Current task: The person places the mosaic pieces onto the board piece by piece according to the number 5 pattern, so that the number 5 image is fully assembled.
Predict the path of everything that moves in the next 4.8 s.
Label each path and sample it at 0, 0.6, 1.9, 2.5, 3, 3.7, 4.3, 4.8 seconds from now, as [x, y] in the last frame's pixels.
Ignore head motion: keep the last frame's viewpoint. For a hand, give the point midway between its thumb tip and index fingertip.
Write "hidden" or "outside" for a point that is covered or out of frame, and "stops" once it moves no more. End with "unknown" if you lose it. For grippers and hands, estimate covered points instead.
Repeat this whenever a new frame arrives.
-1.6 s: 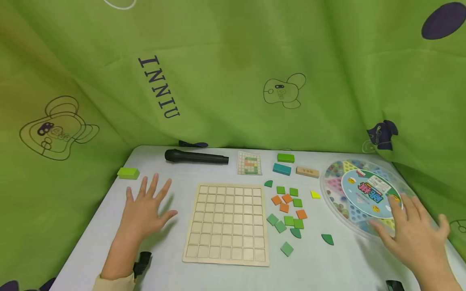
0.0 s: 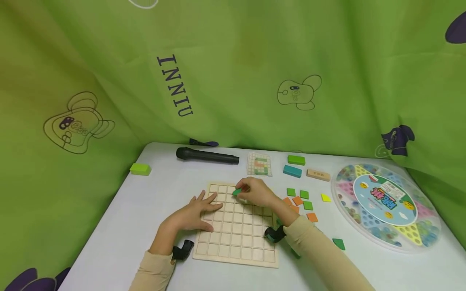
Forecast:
orange square tile: [286, 201] [286, 201] [266, 199] [229, 206] stops
orange square tile: [295, 209] [295, 209] [295, 209] [295, 209] [295, 209] [294, 209] [236, 212] [227, 215]
right hand: [236, 194] [230, 200] [265, 201] [226, 208] [235, 205] [296, 210] [238, 214] [227, 217]

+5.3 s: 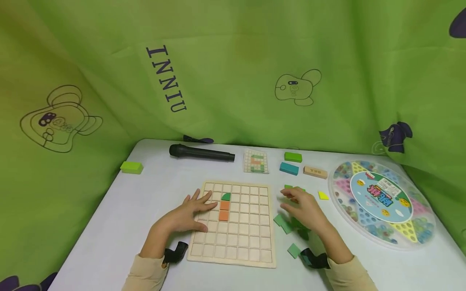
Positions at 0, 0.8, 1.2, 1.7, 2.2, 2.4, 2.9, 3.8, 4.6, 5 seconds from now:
orange square tile: [295, 199] [295, 199] [264, 212] [234, 216] stops
orange square tile: [310, 216] [310, 216] [310, 216] [310, 216] [309, 215] [309, 215] [310, 213] [244, 217] stops
green square tile: [288, 188] [288, 188] [288, 188] [288, 188] [288, 188] [288, 188] [288, 188] [288, 188] [289, 189] [258, 189]
right hand: [281, 200] [298, 201] [264, 213] [233, 219] [271, 211] [303, 212] [312, 215] [243, 220] [292, 190] [261, 191]

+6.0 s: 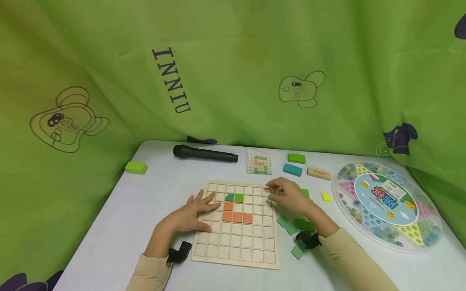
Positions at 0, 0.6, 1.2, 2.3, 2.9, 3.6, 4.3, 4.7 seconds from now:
green square tile: [305, 192] [302, 191] [257, 197] [248, 198] stops
green square tile: [310, 204] [310, 204] [310, 204] [310, 204] [296, 201] [257, 199] stops
right hand: [267, 192] [304, 192] [258, 199] [310, 204] [297, 202] [257, 202] [322, 197] [323, 198]

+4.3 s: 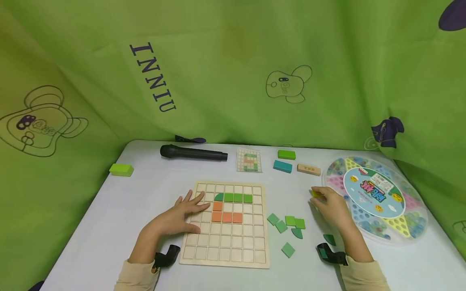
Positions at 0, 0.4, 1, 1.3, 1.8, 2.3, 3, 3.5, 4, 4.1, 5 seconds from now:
yellow quarter-circle tile: [315, 193] [315, 193] [312, 197] [308, 198] [255, 217] [246, 218] stops
mint green square tile: [273, 219] [273, 219] [273, 219] [273, 219] hidden hidden [273, 218] [271, 216] [249, 229] stops
right hand: [312, 193] [313, 194] [313, 198] [309, 199] [256, 216] [246, 218] [271, 218] [270, 219] [249, 232] [247, 231] [301, 223]

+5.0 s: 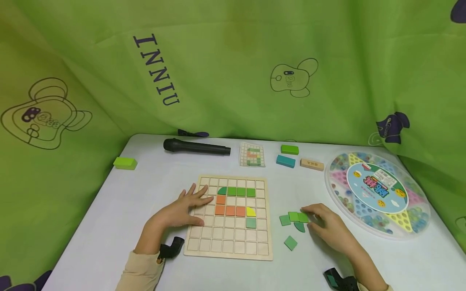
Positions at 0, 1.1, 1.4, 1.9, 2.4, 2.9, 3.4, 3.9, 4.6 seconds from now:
green square tile: [303, 217] [254, 234] stops
dark green quarter-circle tile: [332, 233] [332, 233] [332, 233] [332, 233] [332, 232] [326, 230] [292, 233] [261, 245] [251, 247]
right hand: [304, 218] [254, 238] [250, 238] [289, 231] [327, 231] [323, 233] [290, 232] [261, 246] [250, 249]

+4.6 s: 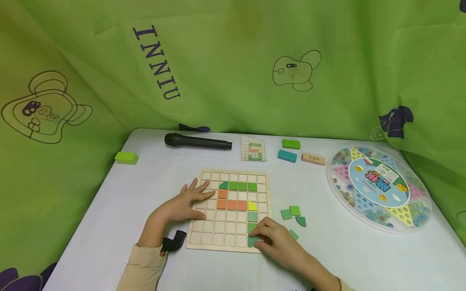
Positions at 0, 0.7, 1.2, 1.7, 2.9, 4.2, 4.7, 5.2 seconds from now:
mint green square tile: [286, 214] [286, 214] [286, 214] [253, 237] [241, 240] stops
mint green square tile: [293, 235] [293, 235] [293, 235] hidden [291, 236] [230, 239] stops
right hand: [252, 243] [281, 221] [285, 216] [252, 240] [284, 238] [228, 241] [245, 236] [302, 221]

